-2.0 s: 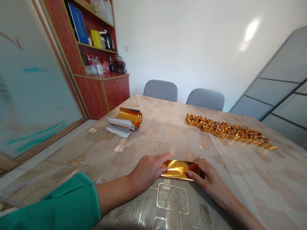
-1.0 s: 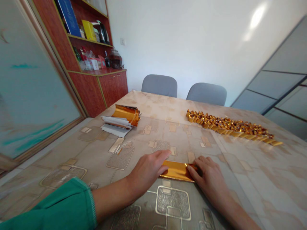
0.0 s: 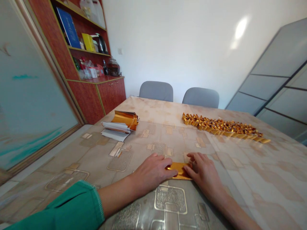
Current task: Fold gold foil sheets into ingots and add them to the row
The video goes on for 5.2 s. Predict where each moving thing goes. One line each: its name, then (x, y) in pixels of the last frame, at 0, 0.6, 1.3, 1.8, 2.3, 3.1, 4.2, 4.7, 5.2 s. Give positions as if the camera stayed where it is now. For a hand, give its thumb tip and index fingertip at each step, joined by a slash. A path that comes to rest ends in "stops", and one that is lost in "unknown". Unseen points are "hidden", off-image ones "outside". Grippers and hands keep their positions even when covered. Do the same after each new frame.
gold foil sheet: (178, 171) (179, 170) (176, 170) (176, 171) (175, 171) (175, 169) (172, 162) (178, 167) (178, 148)
left hand: (172, 178)/(176, 173) (173, 177)/(172, 175) (169, 217)/(177, 180) (163, 214)/(174, 181) (156, 204)/(166, 181) (176, 212)/(177, 183) (176, 173)/(178, 172) (171, 166)/(173, 164) (180, 154)/(179, 153)
right hand: (188, 165)/(187, 160) (182, 189)/(175, 187) (183, 192)/(177, 184) (193, 191)/(186, 185) (190, 193)/(188, 193) (187, 199)/(182, 183) (183, 170)/(183, 168) (182, 170)/(182, 162) (181, 152)/(184, 153)

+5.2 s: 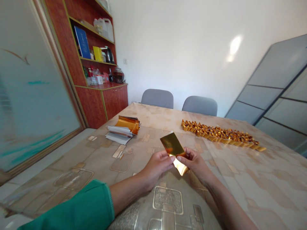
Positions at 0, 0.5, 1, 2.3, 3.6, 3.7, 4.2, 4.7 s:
gold foil sheet: (175, 152) (165, 153) (170, 169) (167, 172) (164, 171) stops
left hand: (176, 157)/(177, 156) (163, 152)/(165, 150) (159, 180)/(163, 172) (161, 168)/(163, 164) (158, 189)/(165, 176) (158, 200)/(167, 177) (157, 203)/(164, 175) (155, 202)/(164, 175)
right hand: (178, 155)/(181, 157) (179, 167)/(172, 153) (186, 171)/(181, 175) (172, 175)/(173, 182) (168, 173)/(170, 179) stops

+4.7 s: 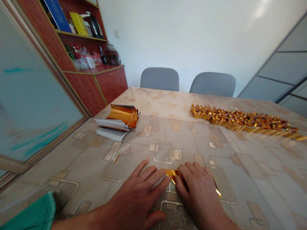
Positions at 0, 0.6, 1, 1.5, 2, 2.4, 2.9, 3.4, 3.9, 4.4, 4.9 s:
gold foil sheet: (173, 175) (176, 177) (181, 178) (179, 178) (184, 184) (186, 182) (181, 175) (183, 174) (190, 211) (173, 185) (172, 203)
left hand: (164, 217)/(174, 181) (166, 213)/(177, 187) (173, 211)/(179, 189) (174, 216)/(187, 197) (174, 215)/(188, 202) (177, 203)/(185, 198) (174, 163)/(171, 141) (175, 159)/(176, 158) (187, 182)/(186, 191) (176, 172)/(173, 173) (181, 179)/(179, 172)
right hand: (179, 174)/(179, 181) (183, 179)/(178, 161) (183, 182)/(181, 163) (192, 194)/(176, 180) (194, 173)/(183, 163) (190, 175)/(193, 172) (187, 175)/(194, 178) (190, 170)/(193, 175) (193, 169)/(199, 177) (197, 175)/(190, 160) (180, 209)/(173, 202)

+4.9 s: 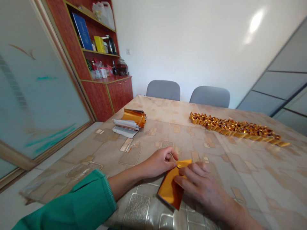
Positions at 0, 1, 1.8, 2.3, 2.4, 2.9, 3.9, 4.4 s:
gold foil sheet: (173, 182) (171, 179) (170, 180) (172, 178) (172, 179) (172, 178) (177, 175) (181, 168)
left hand: (180, 166)/(178, 162) (163, 191)/(162, 193) (162, 187)/(164, 188) (170, 201)/(172, 197) (166, 201)/(173, 196) (160, 206)/(173, 195) (176, 180)/(179, 166) (178, 160)/(172, 171)
right hand: (178, 184)/(174, 182) (177, 183)/(180, 189) (176, 182)/(177, 185) (176, 184)/(179, 186) (176, 185)/(179, 187) (177, 185)/(179, 190) (180, 165)/(181, 169) (188, 159)/(190, 164)

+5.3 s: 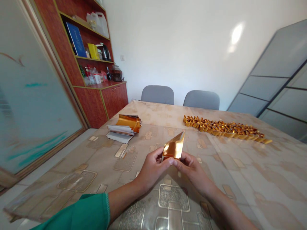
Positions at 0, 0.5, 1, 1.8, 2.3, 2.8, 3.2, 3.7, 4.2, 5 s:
gold foil sheet: (174, 148) (175, 148) (180, 157) (182, 185) (181, 181) (183, 178) (182, 178) (180, 179) (182, 178) (175, 181)
left hand: (173, 157)/(173, 155) (171, 158)/(169, 162) (170, 163)/(169, 166) (176, 200)/(177, 194) (174, 195)/(175, 195) (174, 195)/(177, 191) (174, 195)/(179, 189) (172, 196)/(177, 192) (172, 196)/(178, 193) (165, 193)/(177, 191)
right hand: (173, 161)/(168, 159) (190, 150)/(181, 151) (186, 158)/(186, 156) (190, 196)/(189, 197) (185, 179)/(186, 180) (185, 177)/(187, 178) (186, 176)/(187, 178) (184, 175)/(186, 177) (184, 175)/(185, 172) (180, 177)/(182, 180)

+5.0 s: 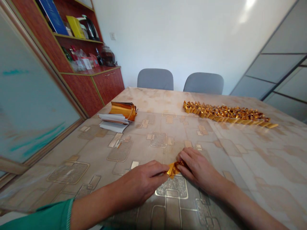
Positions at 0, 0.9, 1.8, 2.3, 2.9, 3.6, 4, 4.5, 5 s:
gold foil sheet: (173, 169) (175, 170) (181, 166) (181, 165) (175, 165) (179, 155) (174, 141) (174, 143) (174, 148)
left hand: (162, 181)/(175, 179) (162, 179)/(171, 175) (168, 180)/(179, 172) (173, 180)/(182, 175) (174, 169)/(171, 162) (174, 153)/(172, 159) (168, 140)/(168, 146) (171, 143)/(170, 146) (175, 149)/(174, 150)
right hand: (178, 164)/(181, 167) (170, 171)/(179, 166) (182, 156)/(182, 158) (184, 163)/(183, 162) (183, 162)/(181, 161) (185, 148)/(188, 152) (185, 139)/(181, 144) (177, 141)/(178, 144) (181, 141)/(183, 144)

